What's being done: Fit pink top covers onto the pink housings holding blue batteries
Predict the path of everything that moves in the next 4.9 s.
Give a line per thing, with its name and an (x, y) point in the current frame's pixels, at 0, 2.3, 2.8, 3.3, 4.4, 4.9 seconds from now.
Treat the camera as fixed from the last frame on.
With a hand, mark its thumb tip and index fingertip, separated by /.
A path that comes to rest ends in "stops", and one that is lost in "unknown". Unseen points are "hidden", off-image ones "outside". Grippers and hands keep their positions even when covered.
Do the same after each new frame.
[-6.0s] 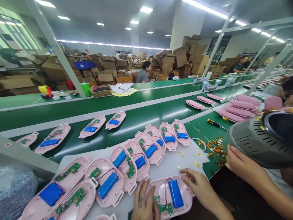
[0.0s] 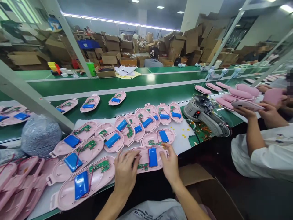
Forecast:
pink housing with blue battery: (146, 159) hidden hidden hidden (149, 170) (149, 170)
pink top cover with wire: hidden hidden (152, 146) (148, 143) (152, 133) (137, 150)
right hand: (162, 151)/(162, 144) (212, 122)/(212, 118) (157, 149)/(151, 131) (153, 138)/(149, 127) (155, 137)/(163, 128) (140, 137)/(132, 130)

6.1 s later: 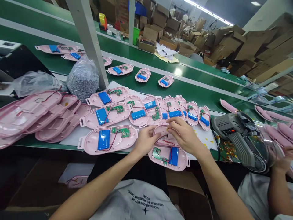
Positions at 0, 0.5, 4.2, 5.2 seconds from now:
pink top cover with wire: (165, 134) (164, 134) (201, 92) (201, 92)
pink housing with blue battery: hidden hidden (167, 150) (159, 149)
pink top cover with wire: hidden hidden (209, 177) (162, 136)
left hand: (164, 134)/(162, 129) (162, 134)/(163, 128) (159, 150)/(158, 136) (153, 134)/(155, 132)
right hand: (169, 129)/(167, 131) (164, 131)/(165, 135) (209, 166)/(206, 156) (174, 134)/(170, 130)

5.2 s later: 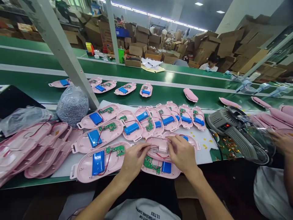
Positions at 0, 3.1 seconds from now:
pink top cover with wire: (159, 147) (153, 139)
left hand: (149, 147)/(151, 145) (148, 139)/(143, 136)
right hand: (171, 143)/(166, 139) (221, 102)/(222, 103)

